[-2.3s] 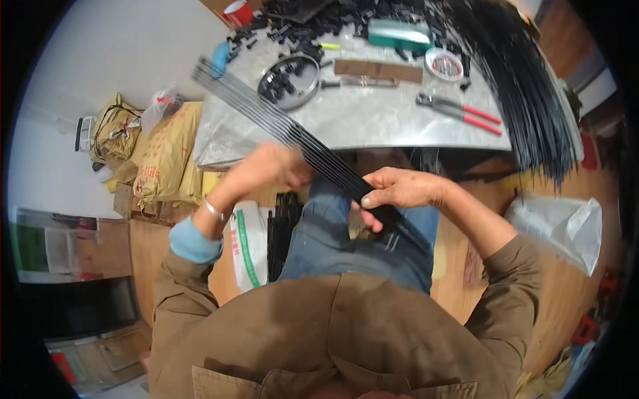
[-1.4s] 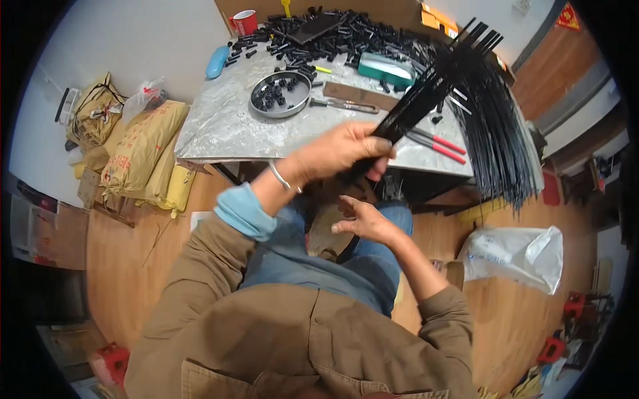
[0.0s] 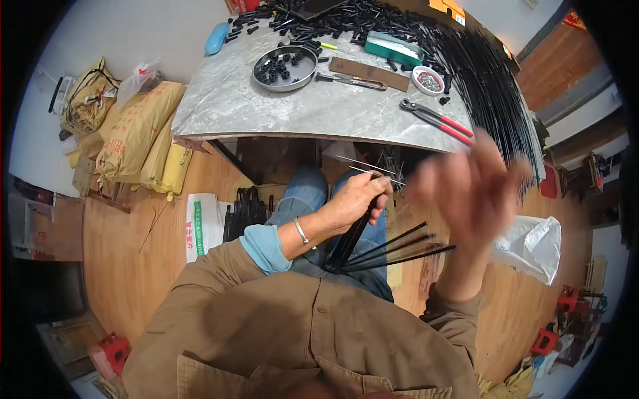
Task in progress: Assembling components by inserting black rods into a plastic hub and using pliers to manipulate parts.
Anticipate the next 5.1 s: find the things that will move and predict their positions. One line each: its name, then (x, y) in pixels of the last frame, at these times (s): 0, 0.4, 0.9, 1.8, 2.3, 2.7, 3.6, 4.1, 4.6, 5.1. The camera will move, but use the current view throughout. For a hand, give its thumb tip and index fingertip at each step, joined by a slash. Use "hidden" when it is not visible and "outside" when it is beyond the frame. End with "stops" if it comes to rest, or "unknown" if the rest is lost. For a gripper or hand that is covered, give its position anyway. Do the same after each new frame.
bundle of black umbrella ribs: (356, 227) (359, 235) (354, 226) (353, 214) (368, 199) (371, 208) (361, 211) (343, 210) (334, 218) (342, 217)
black plastic hub: hidden hidden hidden hidden hidden hidden hidden (301, 139) (310, 133) (321, 138)
left hand: (386, 180)/(385, 196) (396, 191)/(400, 199) (376, 177)/(385, 178) (355, 86)/(363, 92) (373, 19)/(373, 19) (383, 20)/(381, 18) (346, 34)/(342, 32) (325, 145)/(324, 147) (333, 129)/(329, 133) (345, 155)/(336, 151)
right hand: (505, 143)/(438, 119) (353, 160)/(350, 176) (398, 121)/(372, 123) (359, 188)/(339, 186) (365, 182)/(352, 183) (358, 195)/(353, 201) (369, 182)/(362, 185) (345, 179)/(339, 184) (335, 183)/(329, 186) (345, 184)/(340, 187)

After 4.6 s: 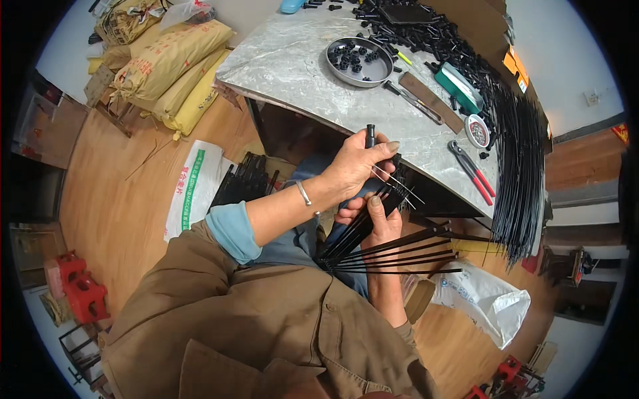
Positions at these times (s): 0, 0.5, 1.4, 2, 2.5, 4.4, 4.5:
black plastic hub: (370, 138) (380, 147) (375, 154) (365, 145) stops
left hand: (396, 145)/(387, 146) (396, 174)/(387, 165) (390, 177)/(388, 174) (388, 156)/(386, 155) (393, 159)/(394, 156) (389, 155)/(389, 153) (390, 156)/(389, 154)

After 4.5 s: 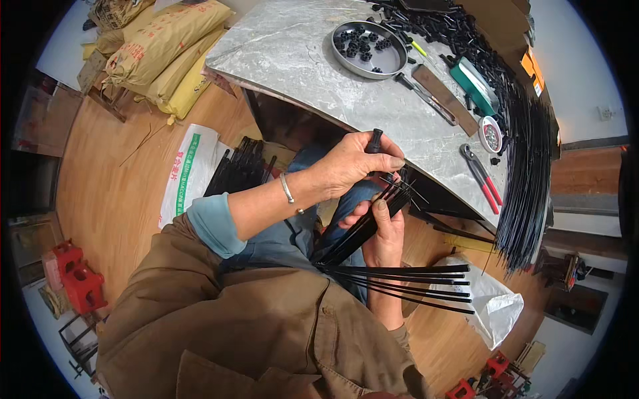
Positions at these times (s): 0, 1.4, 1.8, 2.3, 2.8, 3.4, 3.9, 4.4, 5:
black plastic hub: (373, 143) (358, 160) (363, 163) (363, 165) (363, 166) (366, 168) (369, 169) (371, 170) (376, 174)
left hand: (399, 161)/(398, 157) (383, 182)/(379, 171) (383, 180)/(384, 172) (383, 178)/(382, 170) (387, 182)/(383, 172) (388, 186)/(385, 173) (390, 182)/(390, 178) (388, 184)/(386, 179) (398, 195)/(394, 190)
right hand: (382, 200)/(374, 198) (378, 200)/(378, 195) (378, 199)/(368, 194) (375, 198)/(366, 194) (373, 200)/(365, 197) (379, 201)/(367, 198) (372, 202)/(365, 198) (377, 206)/(365, 201) (382, 204)/(394, 188)

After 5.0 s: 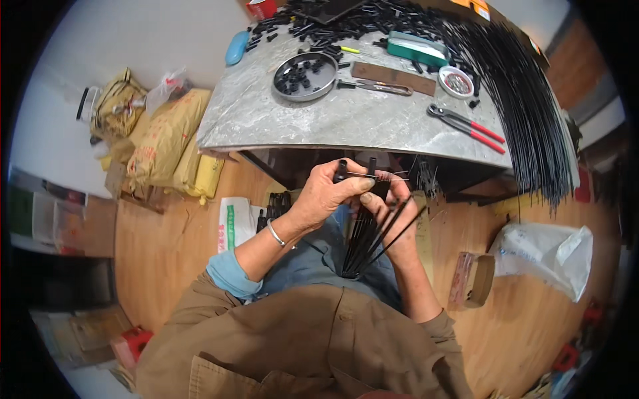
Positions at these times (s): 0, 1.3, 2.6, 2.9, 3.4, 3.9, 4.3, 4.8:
black plastic hub: (340, 172) (343, 129) (364, 140) (364, 141) (364, 139) (364, 142) stops
left hand: (367, 180)/(366, 177) (336, 118)/(354, 118) (372, 142)/(377, 138) (369, 140)/(383, 142) (367, 137)/(380, 131) (366, 141)/(380, 136) (364, 140)/(377, 141) (368, 173)/(372, 164)
right hand: (363, 195)/(372, 177) (360, 185)/(358, 181) (361, 187)/(358, 184) (362, 186)/(360, 183) (363, 185)/(360, 182) (364, 183)/(361, 182) stops

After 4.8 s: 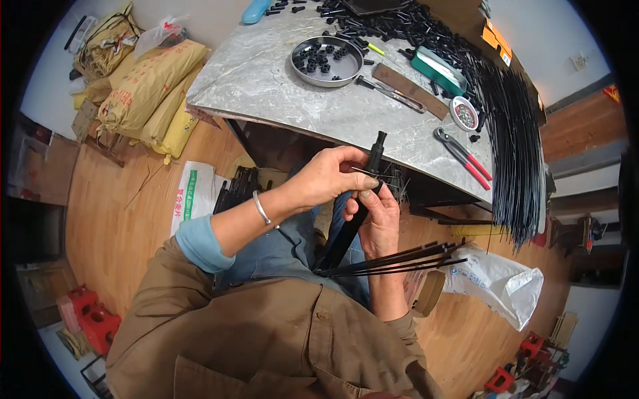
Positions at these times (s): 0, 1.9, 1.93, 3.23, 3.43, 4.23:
bundle of black umbrella ribs: (346, 231) (355, 237) stops
black plastic hub: (376, 154) (380, 164) (380, 165) (381, 163) (385, 166) (386, 168)
left hand: (375, 180)/(376, 171) (371, 192)/(380, 173) (371, 192)/(380, 174) (369, 189)/(377, 171) (373, 191)/(382, 173) (376, 198)/(386, 178)
right hand: (366, 188)/(363, 181) (366, 201)/(355, 204) (365, 201)/(355, 205) (369, 201)/(359, 207) stops

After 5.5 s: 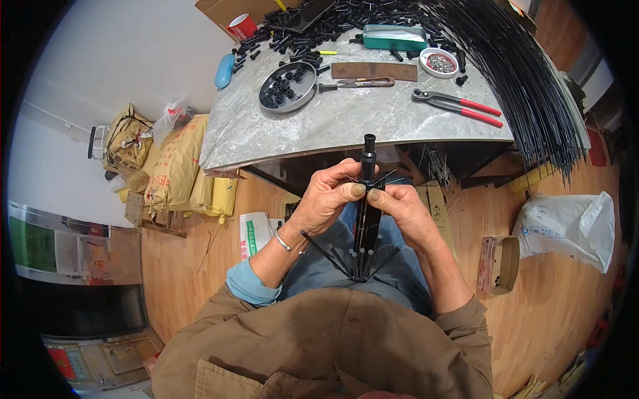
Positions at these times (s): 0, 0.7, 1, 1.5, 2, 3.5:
bundle of black umbrella ribs: (365, 231) (367, 230) (365, 230) (363, 227) (361, 226) (371, 214)
black plastic hub: (368, 158) (375, 156) (381, 153) (375, 149) stops
left hand: (363, 192)/(374, 170) (366, 186)/(377, 167) (368, 182)/(376, 166) (361, 171)/(371, 162) (362, 167)/(374, 162) (365, 164)/(375, 155)
right hand: (369, 193)/(369, 208) (374, 193)/(376, 207) (376, 189)/(377, 202) (381, 189)/(381, 201) (377, 185)/(380, 200) (376, 180)/(381, 197)

